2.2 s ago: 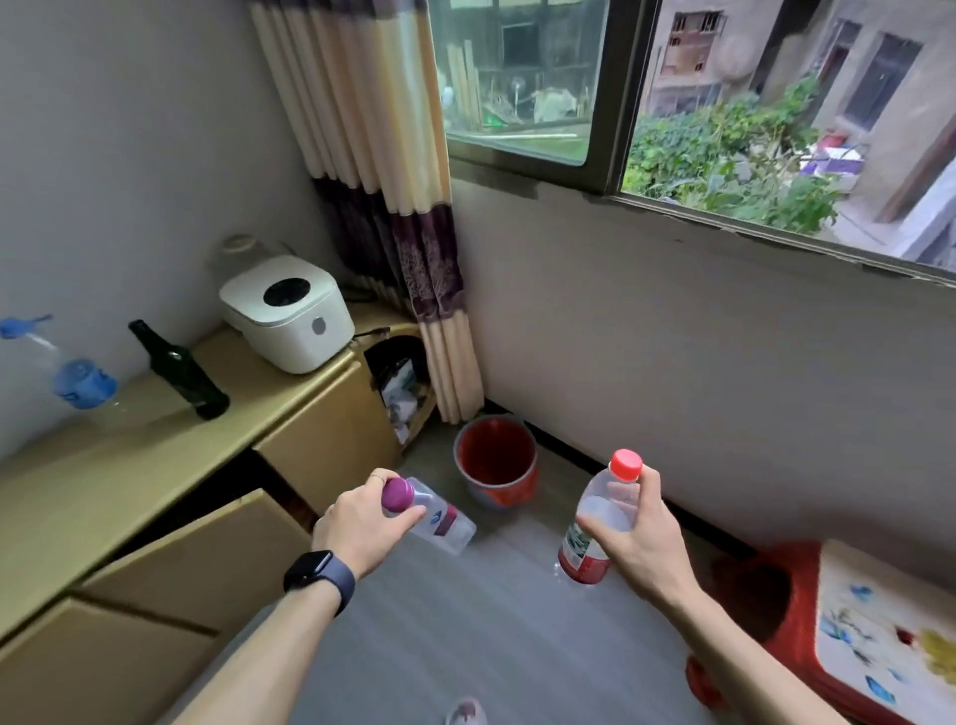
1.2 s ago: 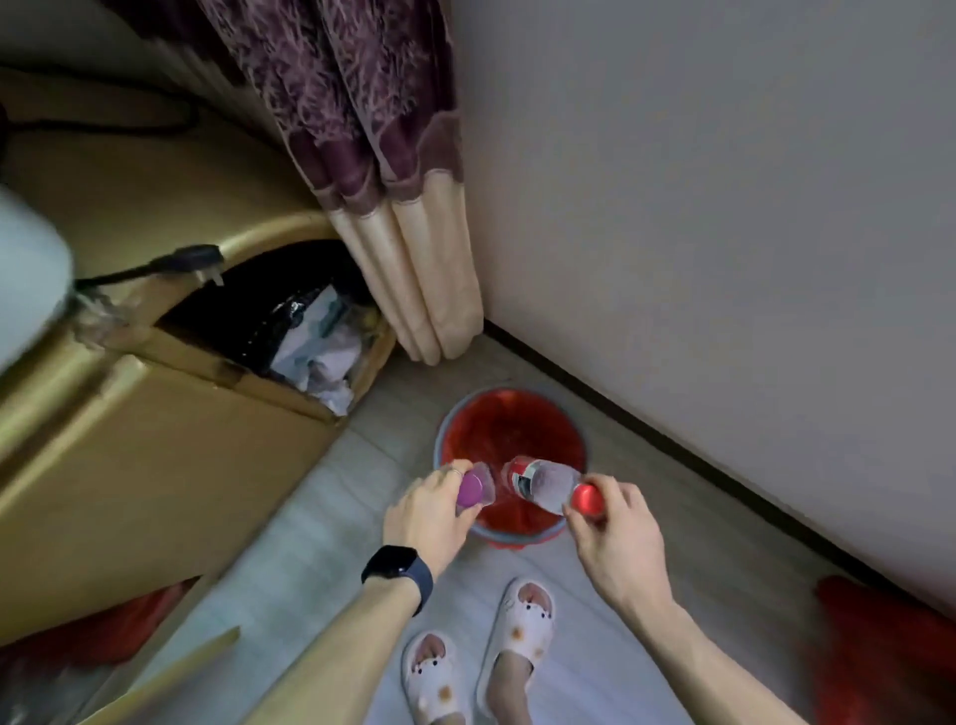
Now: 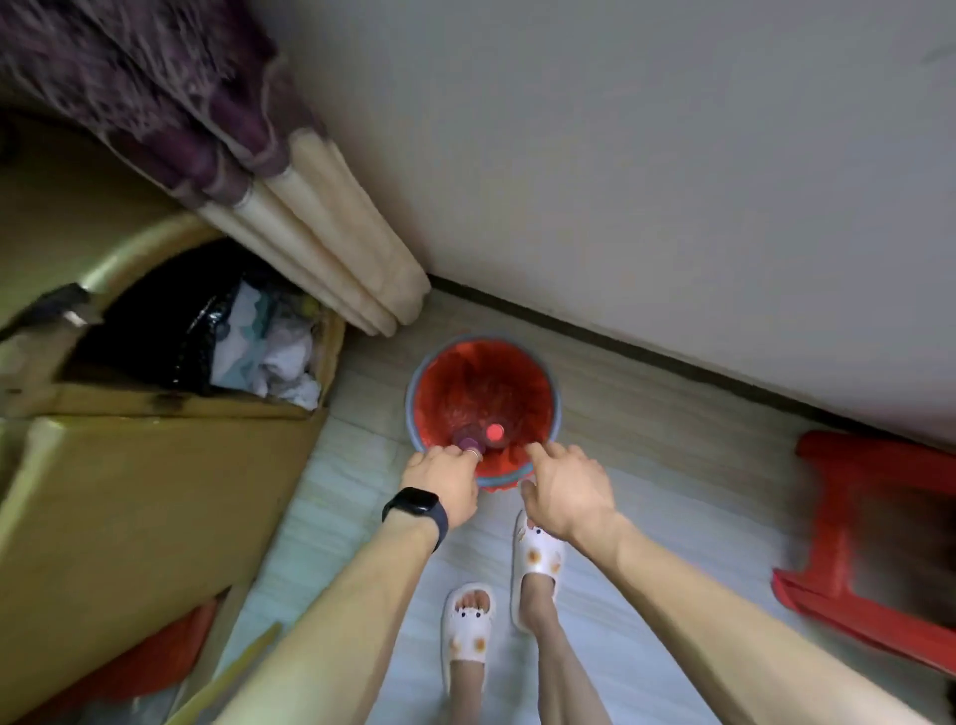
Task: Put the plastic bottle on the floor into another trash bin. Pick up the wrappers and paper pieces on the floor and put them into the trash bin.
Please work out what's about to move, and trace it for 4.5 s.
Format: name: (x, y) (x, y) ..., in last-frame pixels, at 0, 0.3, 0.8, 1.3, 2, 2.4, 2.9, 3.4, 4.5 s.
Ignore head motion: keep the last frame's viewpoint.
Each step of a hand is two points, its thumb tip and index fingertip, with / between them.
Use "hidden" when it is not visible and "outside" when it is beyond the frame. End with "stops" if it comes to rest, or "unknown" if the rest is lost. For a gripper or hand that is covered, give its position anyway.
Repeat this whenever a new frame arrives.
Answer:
left hand: (470, 474)/(477, 449) (592, 568)/(605, 523) outside outside outside outside outside outside outside
right hand: (530, 483)/(533, 458) (741, 695)/(736, 619) outside outside outside outside outside outside outside

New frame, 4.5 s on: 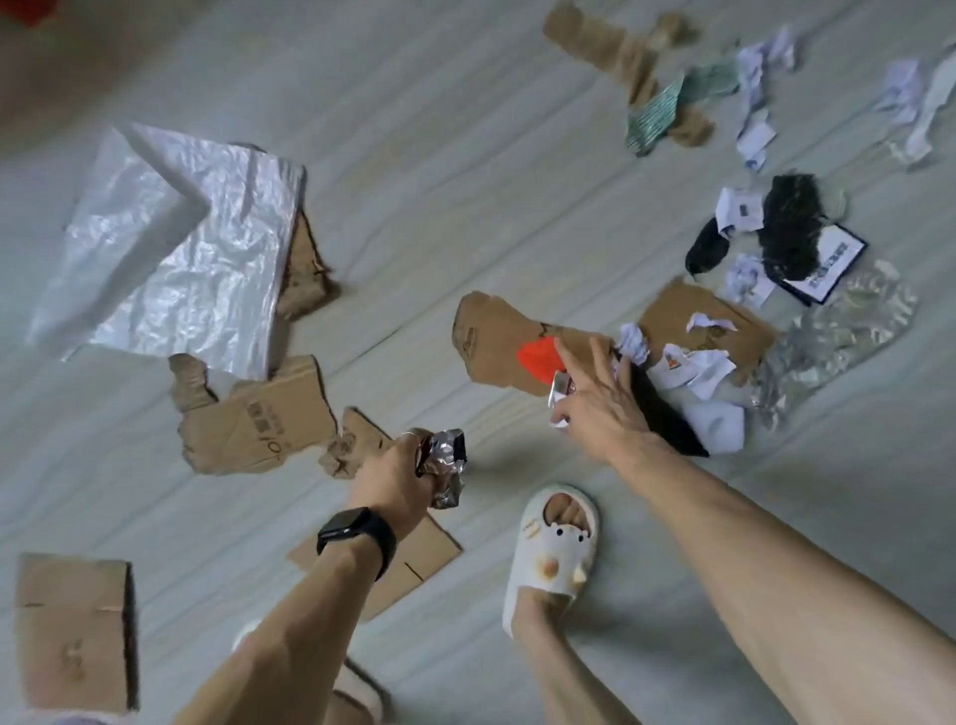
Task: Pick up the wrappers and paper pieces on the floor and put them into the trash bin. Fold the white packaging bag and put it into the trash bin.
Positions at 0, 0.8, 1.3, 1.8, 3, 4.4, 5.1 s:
black and silver foil wrapper: (442, 465) outside outside outside outside hidden hidden
small white paper scrap: (560, 414) (322, 618) outside hidden hidden hidden hidden
red and black snack wrapper: (556, 369) (315, 675) outside outside outside hidden hidden
white plastic packaging bag: (187, 250) (187, 250) (187, 250) (187, 250) (187, 250) (201, 292) (117, 580)
left hand: (428, 468)/(432, 438) outside/(148, 697) outside outside outside (226, 397)/(234, 373) outside
right hand: (560, 420)/(548, 412) (267, 659)/(267, 640) outside outside outside (341, 443)/(365, 397) outside/(132, 716)

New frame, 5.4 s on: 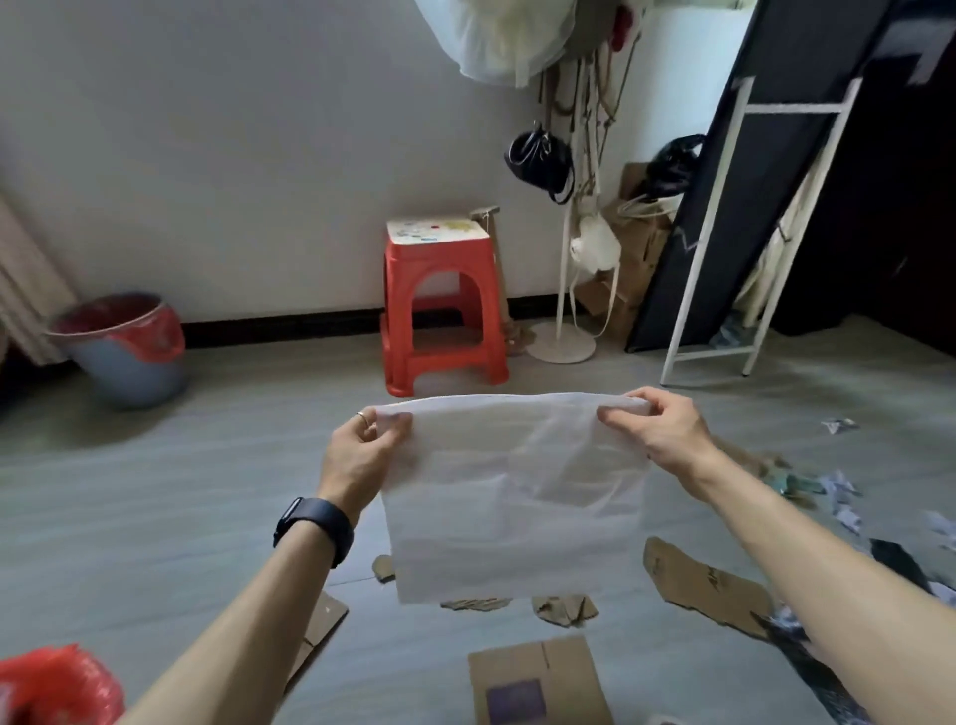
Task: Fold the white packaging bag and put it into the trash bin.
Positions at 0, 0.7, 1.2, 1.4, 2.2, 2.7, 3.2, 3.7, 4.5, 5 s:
white plastic packaging bag: (512, 493) (493, 577) (479, 555) (487, 532) (490, 534) (485, 539) (475, 536) (473, 535) (478, 532) (466, 534)
left hand: (406, 420)/(407, 427) (378, 478)/(380, 469) (360, 483)/(364, 472) (359, 486)/(362, 474) (344, 486)/(348, 484) (351, 489)/(359, 477) (359, 485)/(346, 456) (348, 493)/(354, 476) (350, 512)/(349, 499) (342, 507)/(341, 488)
right hand: (596, 410)/(609, 414) (607, 465)/(590, 468) (585, 478)/(585, 471) (585, 469)/(581, 463) (602, 464)/(596, 451) (600, 462)/(585, 455) (574, 474)/(571, 455) (593, 473)/(572, 463) (598, 473)/(575, 466) (580, 476)/(571, 460)

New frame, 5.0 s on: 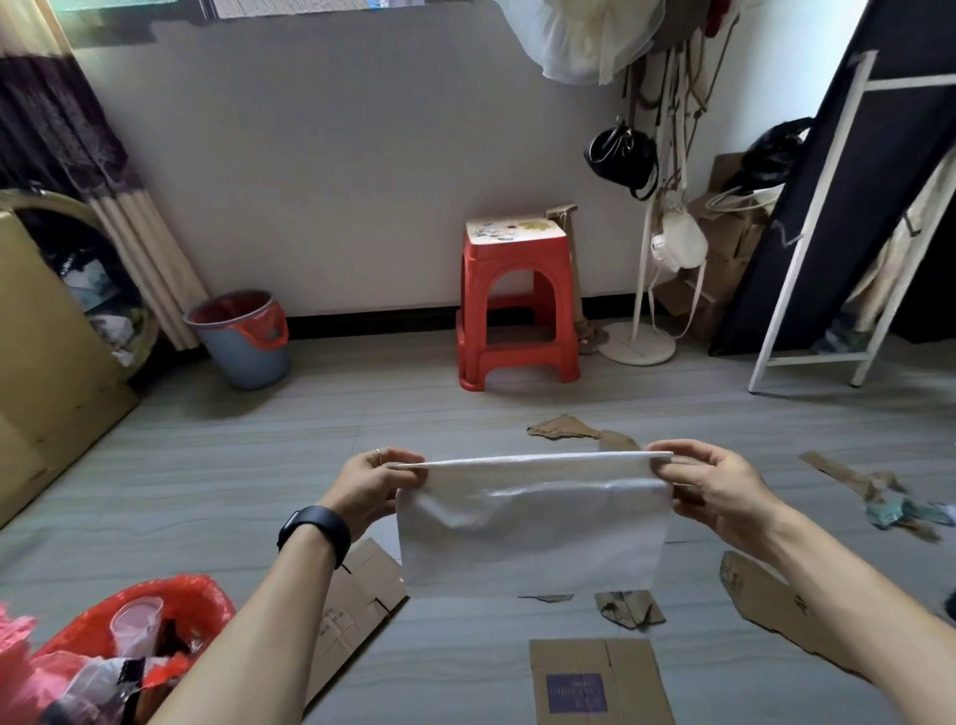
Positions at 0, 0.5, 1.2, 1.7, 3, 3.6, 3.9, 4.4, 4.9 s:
white plastic packaging bag: (533, 523) (540, 520) (536, 512) (544, 520) (538, 500) (534, 484) (506, 474) (259, 539) (130, 587)
left hand: (425, 478)/(425, 461) (439, 486)/(432, 462) (434, 493)/(432, 466) (438, 485)/(443, 475) (434, 496)/(435, 483) (431, 475)/(432, 477) (401, 502)/(404, 481) (83, 700)/(86, 696) outside/(158, 686)
right hand: (652, 470)/(643, 453) (655, 459)/(656, 442) (651, 475)/(648, 453) (650, 465)/(649, 460) (638, 478)/(637, 463) (638, 471)/(632, 464) (620, 478)/(610, 458) (320, 478)/(301, 473) (108, 512)/(98, 523)

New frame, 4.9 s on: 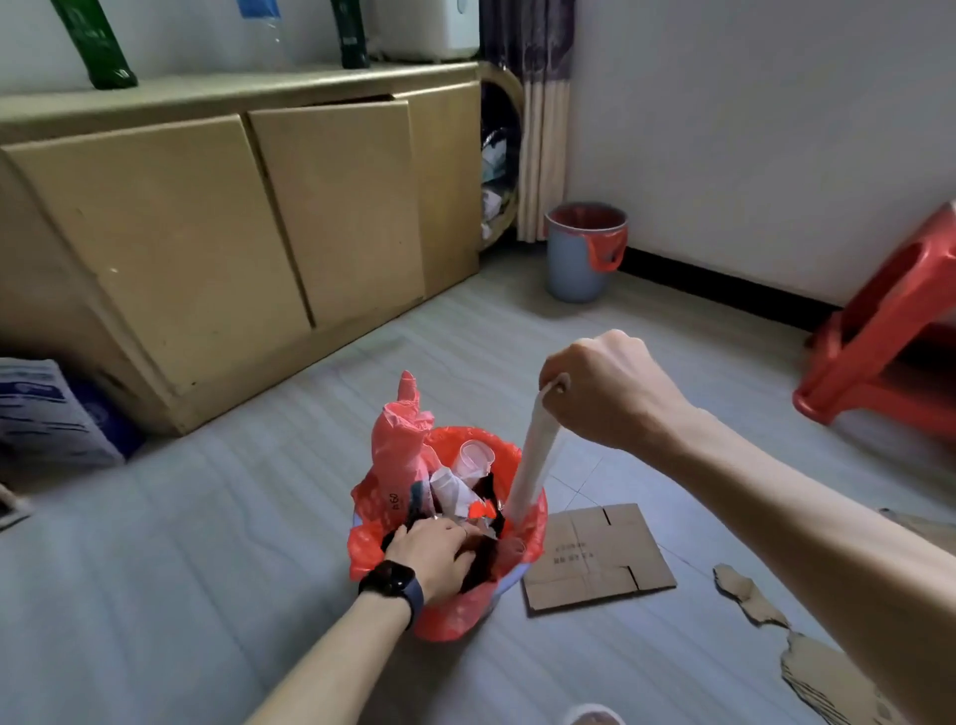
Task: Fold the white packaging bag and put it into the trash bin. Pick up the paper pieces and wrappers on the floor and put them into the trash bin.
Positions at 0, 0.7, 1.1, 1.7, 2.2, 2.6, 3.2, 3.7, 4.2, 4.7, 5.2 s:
white plastic packaging bag: (533, 456) (518, 517) (518, 517) (518, 517) (518, 517) (518, 517) (518, 517) (518, 517) (518, 517) (518, 517) (513, 485)
pointed black bubble wrap piece: hidden hidden hidden outside outside outside outside (703, 495) (439, 518) (436, 532) hidden
crumpled white paper: hidden hidden hidden outside outside outside outside (631, 419) (438, 485) (433, 485) hidden
smooth white packaging piece: hidden hidden hidden outside outside outside outside outside (506, 523) (456, 536) (477, 548)
left hand: (471, 550)/(484, 528) (466, 557)/(449, 534) (674, 521)/(675, 472) outside outside outside outside (630, 445)/(637, 431) (416, 503)/(422, 488) (447, 527)/(438, 498) (474, 536)/(459, 492)
right hand: (563, 389)/(544, 391) (538, 540)/(545, 477) (875, 656)/(878, 586) unknown

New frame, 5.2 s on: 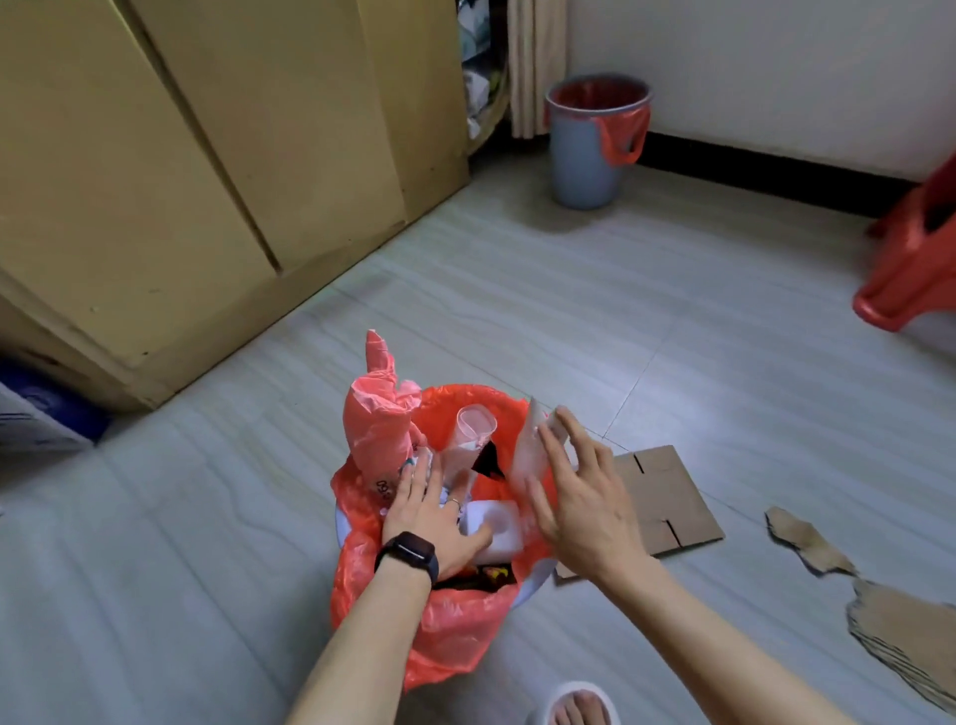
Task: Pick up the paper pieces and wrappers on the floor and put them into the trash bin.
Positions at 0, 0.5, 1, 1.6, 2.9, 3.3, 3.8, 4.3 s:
left hand: (488, 518)/(466, 461) (496, 522)/(463, 478) (691, 490)/(679, 425) unknown
right hand: (533, 477)/(544, 428) (535, 482)/(548, 432) (832, 584)/(805, 493) unknown

